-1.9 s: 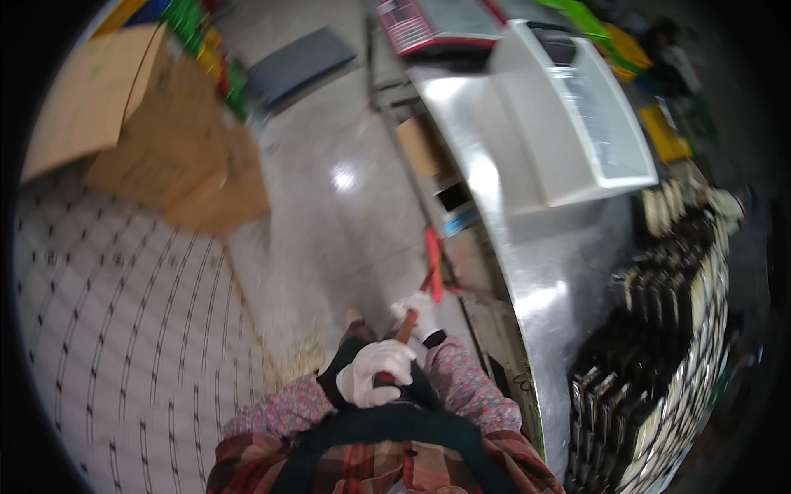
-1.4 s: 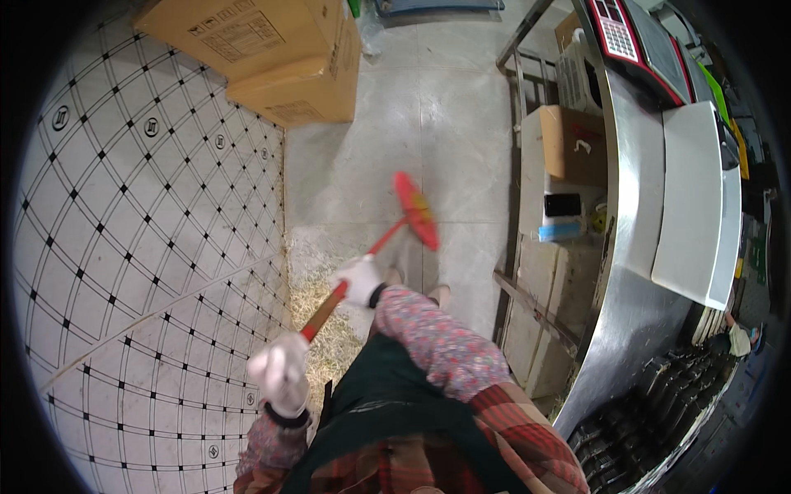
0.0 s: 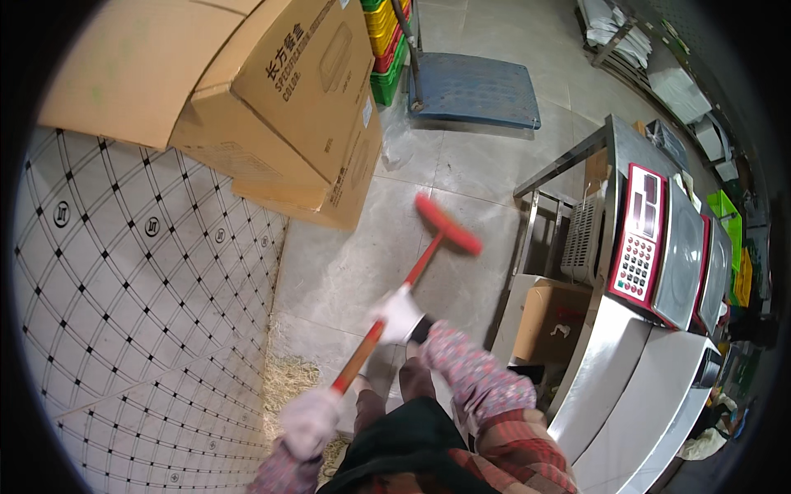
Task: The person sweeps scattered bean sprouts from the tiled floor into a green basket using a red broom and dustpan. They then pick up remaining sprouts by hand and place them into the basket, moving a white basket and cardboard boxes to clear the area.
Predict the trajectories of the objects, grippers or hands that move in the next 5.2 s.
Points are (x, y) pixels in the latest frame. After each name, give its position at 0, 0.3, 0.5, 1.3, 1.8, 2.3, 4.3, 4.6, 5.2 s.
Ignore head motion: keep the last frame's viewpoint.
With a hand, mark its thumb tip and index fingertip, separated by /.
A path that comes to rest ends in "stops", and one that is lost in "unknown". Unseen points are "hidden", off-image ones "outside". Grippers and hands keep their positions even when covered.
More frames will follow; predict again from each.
red broom: (417, 272) (400, 253) (328, 325) (289, 345) (260, 217) (307, 228) (112, 74) (112, 74) (105, 167)
flat cardboard sheet with green print: (130, 68) (130, 68) (130, 68) (130, 68) (130, 68) hidden hidden (120, 21) (129, 46)
left hand: (331, 416)/(334, 425) (334, 361)/(338, 375) (257, 437)/(276, 456) (228, 421)/(244, 444) (140, 286)/(160, 305) (111, 236)/(126, 244) (104, 120)/(108, 122) (124, 109)/(126, 110) (109, 246)/(130, 224)
right hand: (378, 329)/(369, 320) (378, 309)/(375, 303) (307, 385)/(306, 378) (286, 381)/(285, 376) (292, 282)/(283, 265) (398, 164)/(414, 163) (238, 61)/(229, 59) (227, 60)/(217, 62) outside

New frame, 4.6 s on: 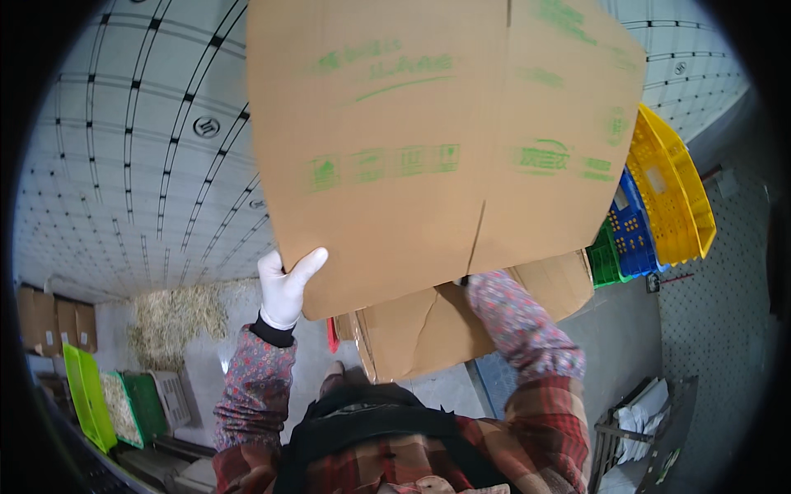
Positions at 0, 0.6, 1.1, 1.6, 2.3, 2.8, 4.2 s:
red broom: (332, 335) (258, 356) (174, 409) (190, 350) (116, 312) (83, 325) (185, 353)
flat cardboard sheet with green print: (433, 148) (390, 215) stops
left hand: (319, 255)/(321, 250) (213, 324)/(238, 314) (238, 432)/(239, 427) (155, 371)/(165, 382) (72, 325)/(77, 330) unknown
right hand: (432, 243)/(430, 223) (464, 364)/(467, 363) (257, 404)/(242, 376) (229, 357)/(233, 353) (126, 336)/(127, 336) (81, 355)/(86, 354) (199, 359)/(204, 359)

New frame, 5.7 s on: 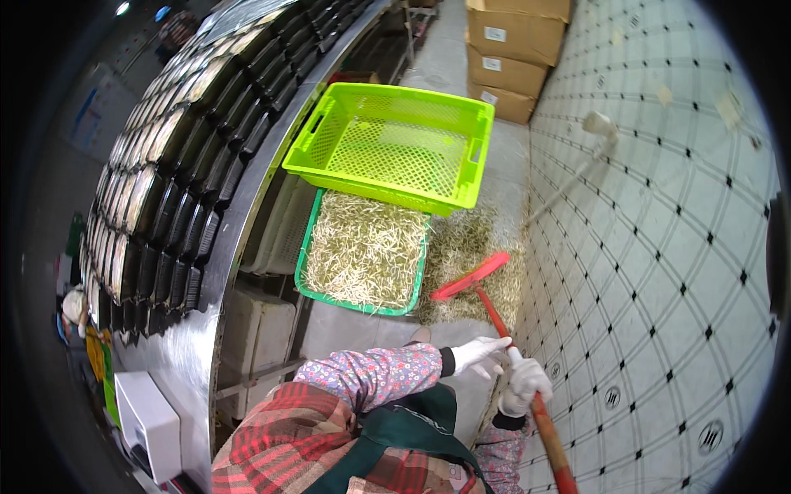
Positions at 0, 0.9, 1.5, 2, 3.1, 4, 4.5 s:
red broom: (503, 333) (507, 285) (552, 256) (553, 267) stops
lime green plastic basket: (393, 148) (392, 151) (387, 204) (382, 233) (357, 210) (378, 218) (401, 113)
left hand: (510, 340)/(512, 354) (391, 188)/(370, 210) (396, 281)/(373, 278) (412, 279)/(389, 299) (339, 286)/(331, 292) (290, 304)/(301, 304) (339, 303)/(353, 302)
right hand: (526, 379)/(521, 385) (536, 326)/(536, 322) (585, 241)/(576, 249) (533, 241)/(533, 250) (336, 277)/(327, 257) (422, 306)/(431, 296) (540, 178)/(528, 174)

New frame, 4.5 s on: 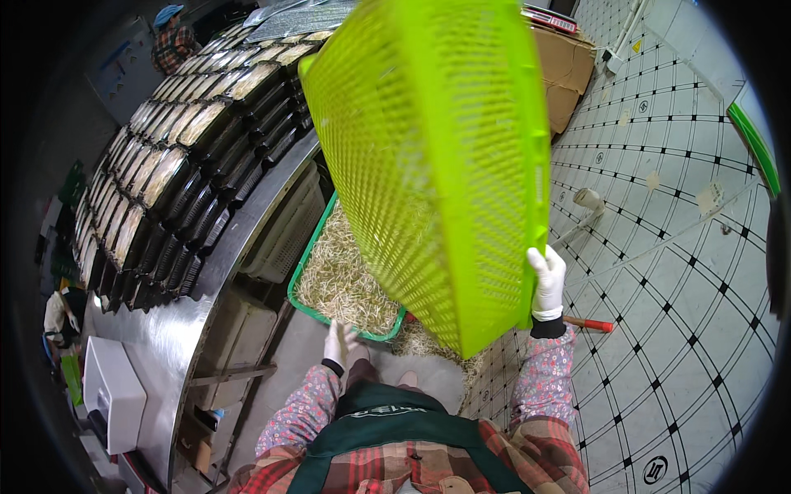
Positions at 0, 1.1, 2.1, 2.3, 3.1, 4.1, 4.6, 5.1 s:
red broom: (578, 322) (578, 322) (578, 322) (578, 322) (578, 322) (578, 322) (578, 322) (495, 257)
lime green plastic basket: (433, 173) (424, 263) (426, 279) (424, 333) outside outside (393, 487) hidden
left hand: (333, 320)/(344, 321) (304, 299)/(323, 291) (298, 193)/(315, 196) (327, 188)/(344, 195) outside (340, 407)/(335, 400) (310, 356)/(311, 355) (344, 362)/(339, 364)
right hand: (531, 251)/(522, 244) (489, 301)/(470, 294) (448, 321)/(439, 306) (435, 359)/(426, 344) outside outside (513, 386)/(521, 386) (571, 298)/(568, 299)

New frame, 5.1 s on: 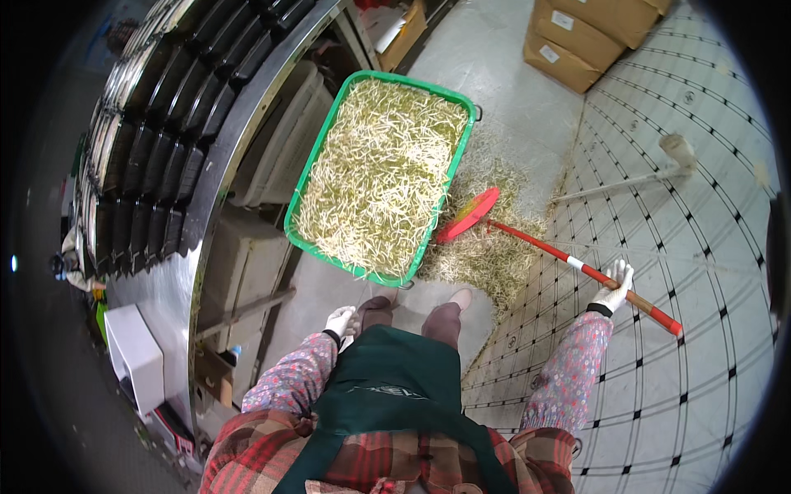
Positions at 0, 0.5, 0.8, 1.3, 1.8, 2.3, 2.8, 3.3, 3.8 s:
red broom: (562, 256) (558, 246) (550, 238) (531, 219) (522, 239) (566, 252) (536, 195) (591, 253) (568, 253)
left hand: (354, 303)/(350, 303) (419, 237)/(399, 196) (427, 181)/(413, 141) (423, 173)/(412, 134) (382, 225)/(342, 198) (383, 233)/(364, 205) (544, 230)/(539, 227) (608, 309)/(595, 307) (588, 283)/(575, 287)
right hand: (635, 273)/(630, 270) (625, 276)/(614, 282) (626, 284)/(615, 290) (615, 265)/(600, 283) (620, 284)/(599, 301) (659, 315)/(631, 324) (561, 269)/(556, 277) (663, 362)/(645, 375) (641, 318)/(636, 335)

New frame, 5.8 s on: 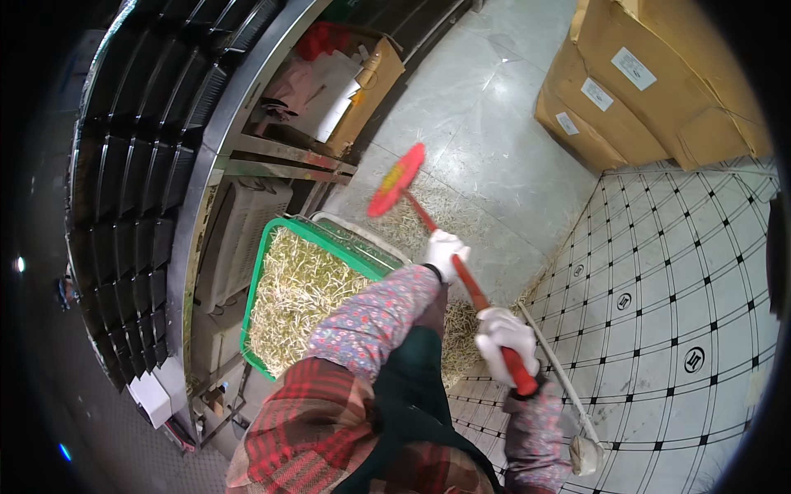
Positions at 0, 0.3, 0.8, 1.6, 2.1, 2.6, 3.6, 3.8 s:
red broom: (447, 251) (518, 269) (499, 228) (549, 286) (414, 228) (545, 257) (445, 482) (459, 455)
left hand: (466, 253)/(458, 257) (565, 300)/(549, 305) (518, 266)/(513, 265) (559, 339)/(551, 335) (443, 238)/(435, 247) (574, 292)/(560, 294) (456, 485)/(449, 478) (469, 454)/(462, 448)
right hand: (480, 339)/(494, 346) (609, 428)/(609, 430) (553, 324)/(550, 340) (607, 396)/(595, 414) (458, 331)/(476, 332) (608, 482)/(603, 451) outside outside

